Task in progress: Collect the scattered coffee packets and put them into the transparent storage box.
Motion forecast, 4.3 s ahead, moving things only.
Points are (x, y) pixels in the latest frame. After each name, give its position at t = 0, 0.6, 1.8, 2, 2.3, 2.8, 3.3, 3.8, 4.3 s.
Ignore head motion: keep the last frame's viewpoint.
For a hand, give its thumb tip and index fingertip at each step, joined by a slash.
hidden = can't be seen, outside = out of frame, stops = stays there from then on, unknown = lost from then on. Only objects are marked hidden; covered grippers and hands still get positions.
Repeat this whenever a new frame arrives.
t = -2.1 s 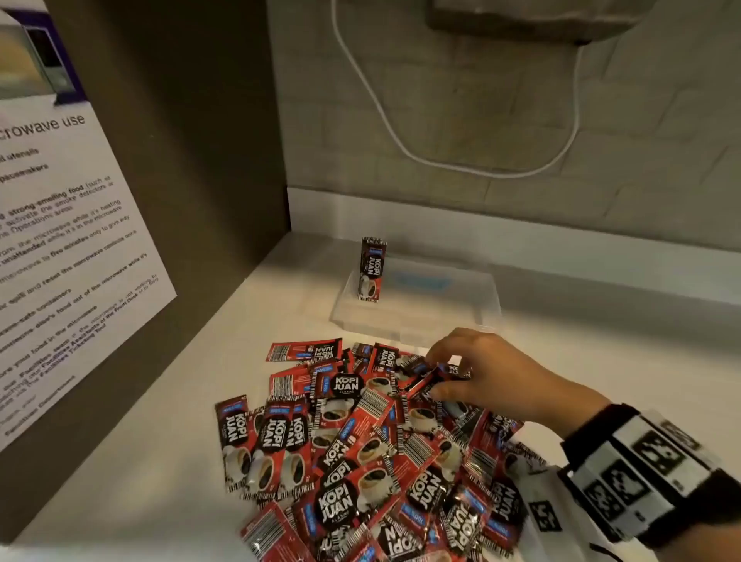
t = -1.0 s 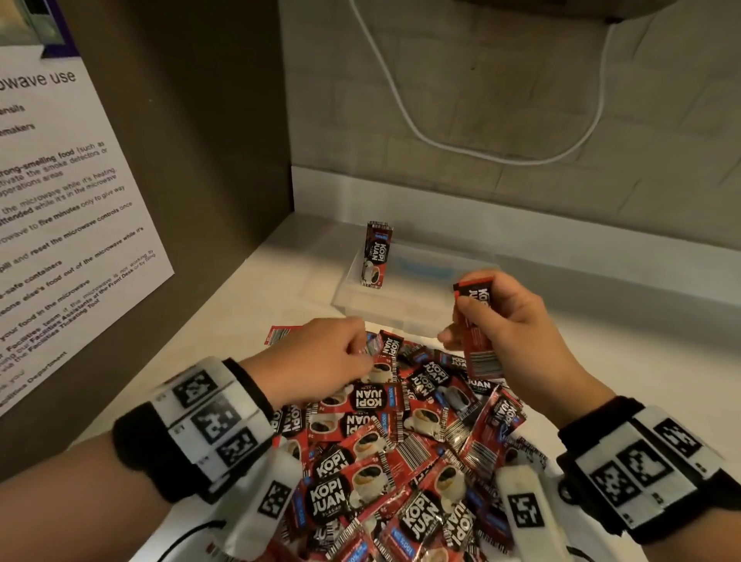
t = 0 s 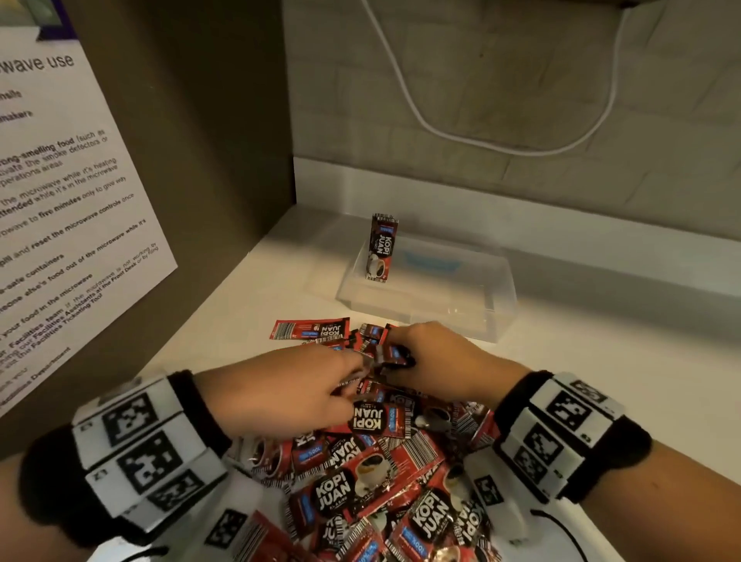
bunch of red coffee packets: (394, 353) (410, 375) (394, 453) (380, 458) (418, 365) (426, 361) (496, 280) (518, 238) (508, 254)
bunch of red coffee packets: hidden hidden (371, 350) (344, 315) (350, 343) (352, 329) (390, 251) (474, 230) (493, 257)
left hand: (359, 400)/(351, 398) (354, 498)/(366, 427) (363, 366)/(364, 358) (337, 332)/(347, 318) (362, 386)/(359, 348) (355, 371)/(361, 333) (401, 277)/(397, 264) (474, 251)/(477, 256) (495, 271)/(486, 263)
right hand: (380, 375)/(388, 368) (415, 406)/(401, 367) (394, 492)/(370, 433) (385, 474)/(366, 432) (408, 392)/(405, 377) (416, 404)/(426, 376) (460, 293)/(460, 273) (509, 209)/(503, 214) (493, 229)/(495, 231)

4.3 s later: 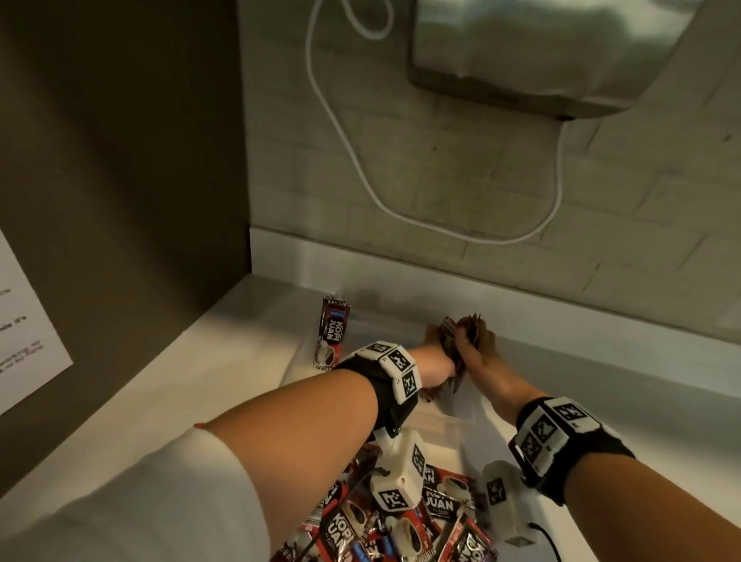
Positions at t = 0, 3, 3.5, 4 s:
bunch of red coffee packets: (465, 345) (452, 373) stops
bunch of red coffee packets: hidden outside outside (376, 543)
bunch of red coffee packets: hidden hidden outside (277, 539)
right hand: (447, 322)/(451, 319) outside outside/(338, 554) outside/(353, 546)

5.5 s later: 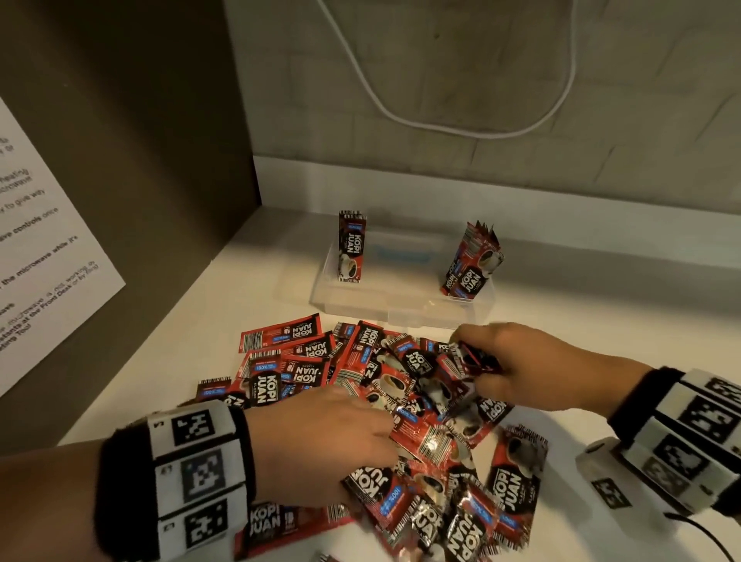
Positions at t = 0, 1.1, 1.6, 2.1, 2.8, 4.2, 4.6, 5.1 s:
bunch of red coffee packets: (475, 358) (469, 337) (477, 400) (500, 345) (524, 218) (476, 256) stops
bunch of red coffee packets: hidden (345, 384) (366, 394) (359, 366) (434, 203) (459, 254) hidden hidden
left hand: (372, 491)/(398, 455) (333, 410)/(340, 385) (348, 424)/(346, 392) (361, 413)/(369, 383) (451, 221)/(447, 201) (457, 283)/(458, 251) (461, 285)/(463, 280) (462, 284)/(465, 280)
right hand: (464, 383)/(447, 357) (461, 351)/(464, 350) (482, 431)/(455, 397) (484, 372)/(488, 362) (497, 209)/(497, 204) (451, 294)/(473, 252) (453, 294)/(472, 256) (454, 294)/(472, 258)

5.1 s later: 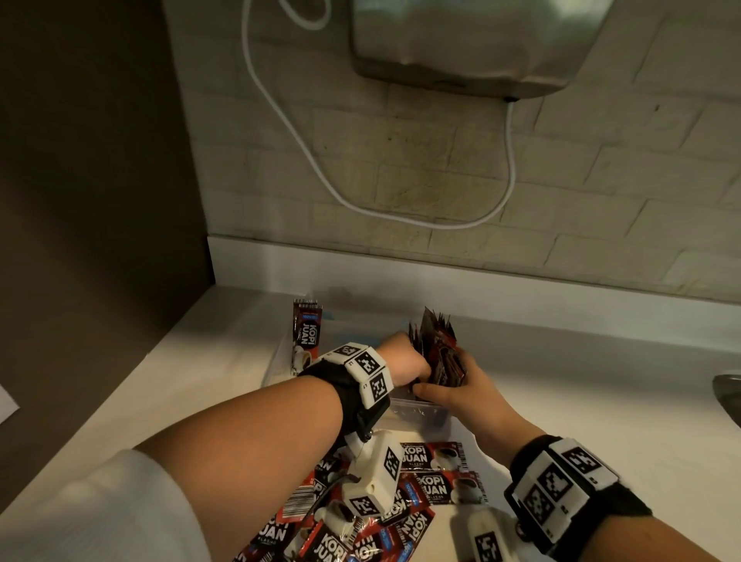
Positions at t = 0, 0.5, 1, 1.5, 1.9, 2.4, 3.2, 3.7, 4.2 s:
bunch of red coffee packets: (439, 350) (440, 352) (442, 350) (440, 358) (437, 362) (444, 360) (443, 361) (434, 366) (434, 366)
left hand: (424, 378)/(427, 370) (425, 370)/(430, 324) (447, 375)/(418, 307) (433, 325)/(418, 324) (442, 330)/(449, 351) (446, 292)/(451, 342) (446, 305)/(456, 346) outside/(333, 533) outside
right hand: (415, 393)/(433, 349) (414, 391)/(433, 346) (417, 397)/(434, 346) (413, 401)/(432, 346) (411, 410)/(432, 344) (409, 398)/(431, 338) (429, 395)/(456, 328) outside/(454, 505) outside

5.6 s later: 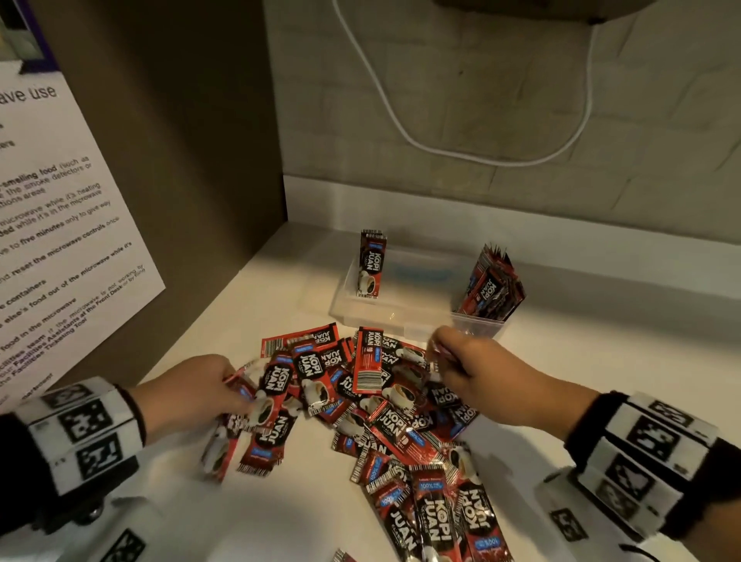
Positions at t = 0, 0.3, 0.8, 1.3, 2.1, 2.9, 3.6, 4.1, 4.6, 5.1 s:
bunch of red coffee packets: (235, 411) (222, 368) (274, 363) (273, 332) (315, 334) (338, 338) (352, 305) (414, 281) (433, 261) (469, 275)
bunch of red coffee packets: (441, 359) (355, 360) (374, 354) (395, 382) (453, 389) (408, 370) (418, 394) (448, 262) hidden hidden
left hand: (257, 402)/(238, 400) (242, 346)/(243, 355) (298, 383)/(291, 368) (278, 343)/(278, 346) (323, 362)/(320, 348) (342, 361)/(355, 350) (364, 324)/(382, 306) (421, 361)/(433, 268) (454, 280)/(463, 251) (471, 289)/(460, 279)
right hand: (435, 368)/(432, 361) (343, 380)/(342, 349) (382, 379)/(369, 343) (399, 396)/(391, 383) (448, 444)/(437, 391) (401, 420)/(406, 385) (409, 424)/(411, 390) (413, 246)/(404, 254) (434, 239)/(443, 212) (541, 242)/(545, 245)

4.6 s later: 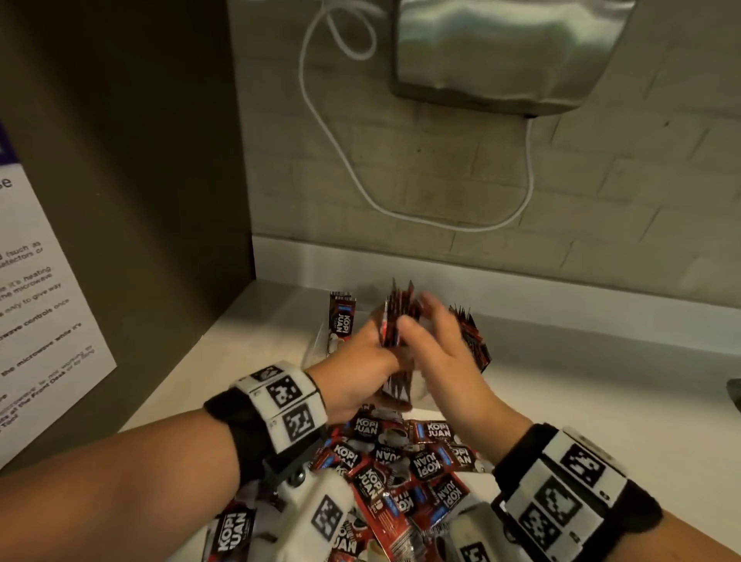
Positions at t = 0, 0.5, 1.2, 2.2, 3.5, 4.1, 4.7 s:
bunch of red coffee packets: (399, 336) (436, 337) (455, 346) (457, 348) stops
loose pile of red coffee packets: (382, 481) (382, 481) (382, 481) (382, 481) (367, 490) (369, 479) (373, 494)
left hand: (421, 351)/(428, 320) (439, 351)/(428, 338) (443, 362)/(436, 323) (450, 295)/(453, 332) outside/(351, 560) (298, 451)/(292, 383) outside/(246, 469)
right hand: (399, 320)/(407, 284) (500, 308)/(505, 308) (468, 314)/(468, 310) (472, 311)/(465, 310) outside (429, 462)/(416, 407) (459, 546)/(472, 481)

